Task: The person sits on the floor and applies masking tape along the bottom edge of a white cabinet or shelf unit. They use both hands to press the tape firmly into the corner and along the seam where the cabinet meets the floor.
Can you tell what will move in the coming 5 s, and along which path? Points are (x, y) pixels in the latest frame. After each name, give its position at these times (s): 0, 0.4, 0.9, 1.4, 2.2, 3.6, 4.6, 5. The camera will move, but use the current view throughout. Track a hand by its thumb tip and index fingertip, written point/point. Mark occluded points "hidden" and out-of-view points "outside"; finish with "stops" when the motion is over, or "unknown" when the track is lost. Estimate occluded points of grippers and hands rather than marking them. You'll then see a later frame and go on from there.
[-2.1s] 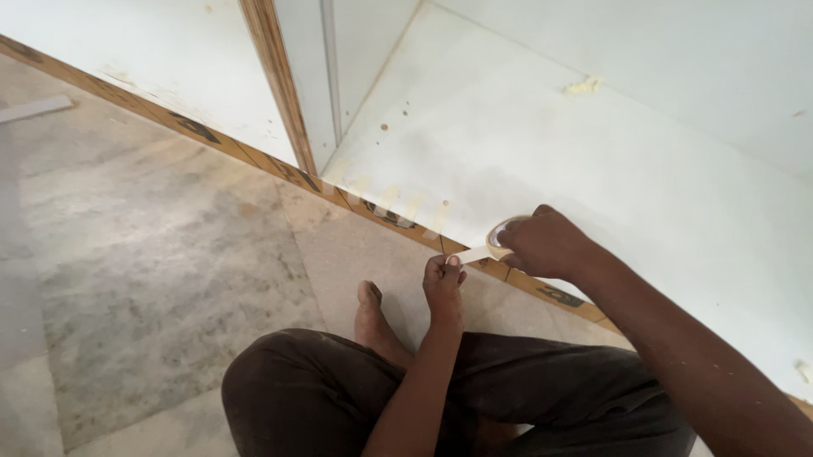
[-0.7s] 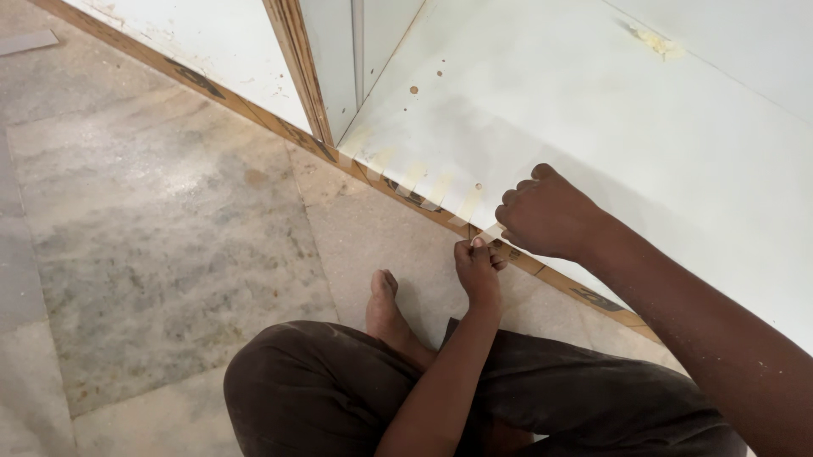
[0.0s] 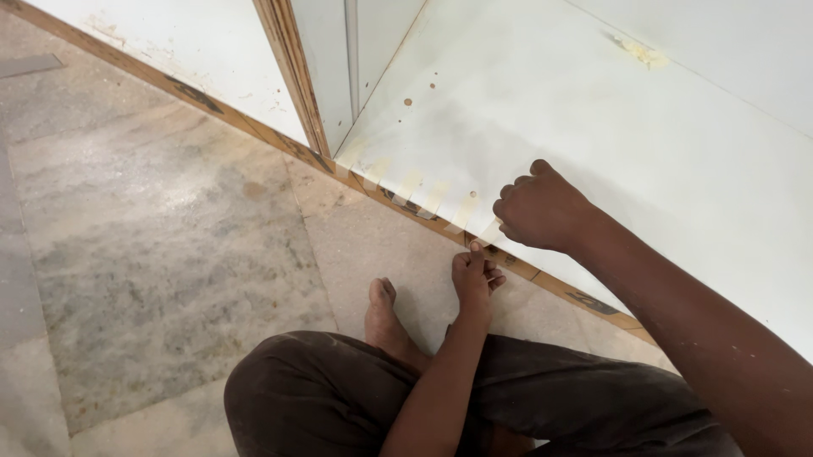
roll of cream masking tape: (531, 198) (544, 179) (548, 176) (543, 184) (579, 229) (536, 218) hidden hidden
left hand: (474, 241)/(480, 259) (473, 239)/(478, 254) (493, 223)/(450, 243) (496, 216)/(453, 243) (493, 224)/(451, 239) (493, 255)/(498, 259) (488, 257)/(510, 275) (512, 259)/(479, 265)
right hand: (509, 229)/(524, 223) (499, 218)/(513, 205) (500, 211)/(508, 207) (501, 221)/(503, 210) (574, 206)/(596, 197) (536, 256)/(550, 264) (528, 252)/(541, 256) (529, 236)/(525, 234)

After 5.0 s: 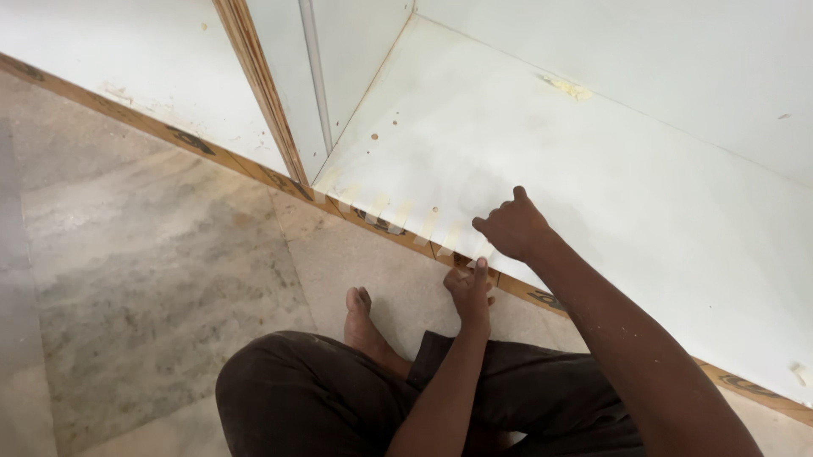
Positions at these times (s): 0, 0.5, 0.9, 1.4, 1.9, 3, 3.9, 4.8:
roll of cream masking tape: hidden (530, 203) (524, 206) (532, 232) (551, 205) (567, 235) (547, 246) (383, 220)
left hand: (483, 259)/(458, 270) (488, 245)/(453, 272) (489, 243)/(455, 273) (493, 245)/(453, 272) (496, 242)/(453, 270) (458, 283)/(428, 280) (450, 272)/(416, 252) (375, 201)/(373, 184)
right hand: (493, 234)/(491, 234) (493, 233)/(495, 236) (494, 242)/(495, 239) (489, 232)/(491, 234) (551, 206)/(557, 201) (557, 229)/(568, 221) (543, 242)/(547, 231) (391, 255)/(391, 176)

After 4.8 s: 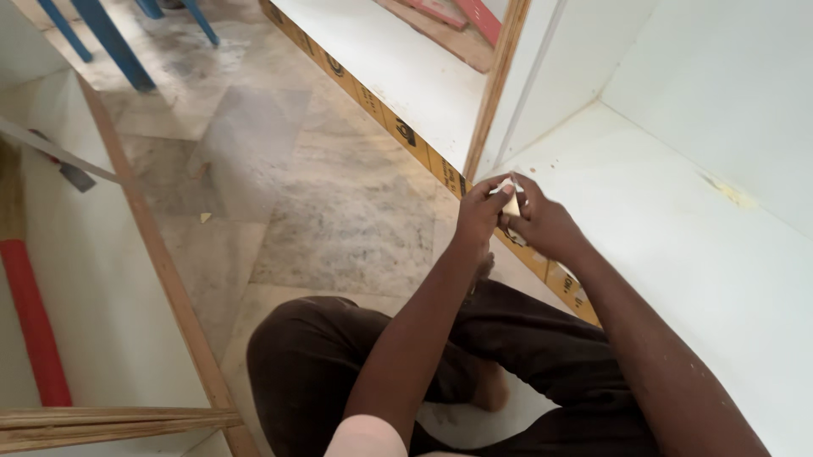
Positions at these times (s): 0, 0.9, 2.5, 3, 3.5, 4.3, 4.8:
roll of cream masking tape: (509, 203) (351, 104) (384, 14) (379, 7) (343, 48) (360, 45) (349, 54)
left hand: (508, 189)/(510, 182) (355, 97)/(352, 88) (387, 15)/(383, 2) (385, 4)/outside (342, 35)/(341, 34) (351, 52)/(355, 56) (338, 66)/(345, 67)
right hand: (507, 222)/(525, 174) (569, 328)/(586, 314) unknown

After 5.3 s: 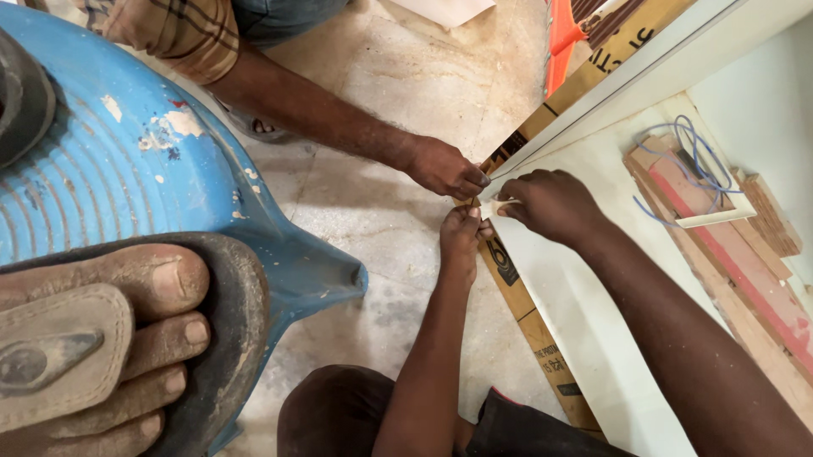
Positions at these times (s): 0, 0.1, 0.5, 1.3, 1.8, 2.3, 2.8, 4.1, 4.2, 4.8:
roll of cream masking tape: (507, 207) (506, 206) hidden hidden hidden hidden hidden (549, 171) (547, 169) (545, 186)
left hand: (475, 209)/(478, 210) (469, 210)/(472, 211) (456, 212)/(458, 217) (463, 206)/(464, 214) (458, 208)/(443, 203) (460, 210)/(455, 200) (457, 202)/(453, 204) (479, 184)/(437, 190) stops
right hand: (501, 215)/(504, 202) (502, 213)/(514, 203) (512, 202)/(530, 195) (500, 196)/(517, 197) (514, 186)/(520, 185) (506, 187)/(518, 183) (503, 184)/(519, 177) (493, 177)/(503, 181) (491, 179)/(502, 185) (489, 183)/(498, 181)

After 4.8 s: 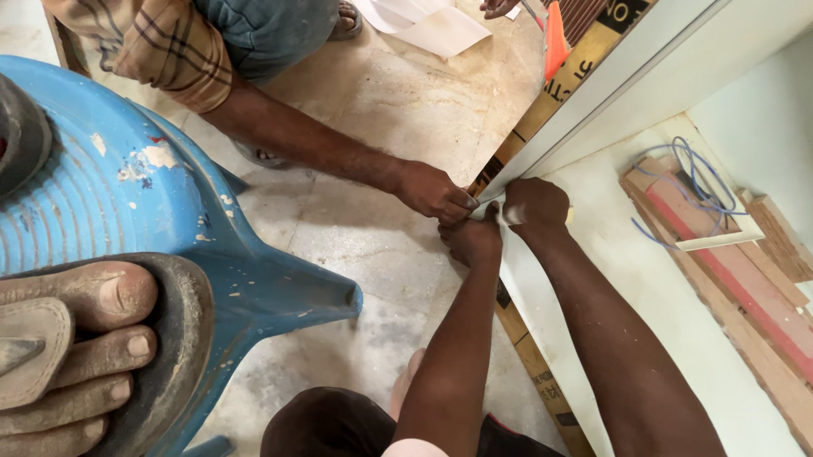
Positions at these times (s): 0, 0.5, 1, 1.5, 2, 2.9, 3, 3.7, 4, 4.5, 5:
roll of cream masking tape: (565, 213) (594, 253) (590, 284) (594, 286) (591, 279) (549, 282) (532, 290) (528, 261) hidden hidden hidden
left hand: (497, 205)/(449, 212) (504, 218)/(453, 207) (479, 236)/(453, 213) (486, 247)/(460, 223) (459, 239)/(446, 217) (486, 266)/(481, 254) (517, 284)/(514, 274) (475, 254)/(476, 258) (464, 261)/(467, 269) (487, 261)/(485, 260) (486, 261)/(485, 260)
right hand: (506, 211)/(516, 208) (585, 232)/(584, 236) (586, 268)/(588, 261) (602, 271)/(602, 263) (598, 266)/(600, 257) (532, 286)/(536, 270) (522, 295)/(525, 278) (517, 273)/(534, 266) (523, 256)/(543, 252) (513, 259)/(535, 259) (518, 255)/(539, 257)

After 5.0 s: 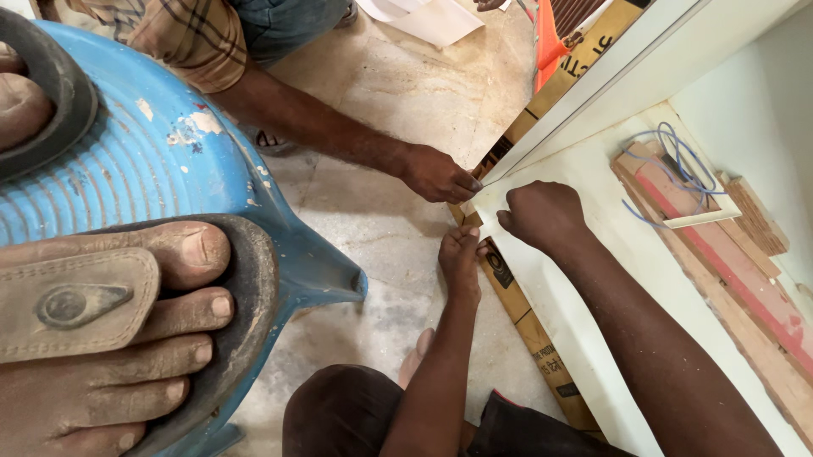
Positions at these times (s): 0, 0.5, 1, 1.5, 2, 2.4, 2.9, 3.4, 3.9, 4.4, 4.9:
roll of cream masking tape: hidden hidden hidden hidden (551, 192) (548, 213) (616, 229) (534, 285) (516, 292) (514, 273) hidden
left hand: (473, 230)/(471, 229) (473, 232)/(470, 231) (470, 228)/(469, 246) (484, 217)/(442, 218) (491, 212)/(438, 209) (488, 212)/(438, 203) (503, 214)/(438, 202) (517, 277)/(510, 272) (501, 280)/(502, 279) (476, 271)/(475, 276) (475, 271)/(477, 279)
right hand: (504, 219)/(524, 220) (498, 221)/(516, 220) (504, 217)/(520, 215) (500, 214)/(514, 200) (491, 217)/(502, 206) (495, 220)/(500, 210) (601, 227)/(614, 225) (523, 294)/(527, 270) (507, 303)/(504, 280) (510, 288)/(516, 261) (508, 270)/(517, 263)

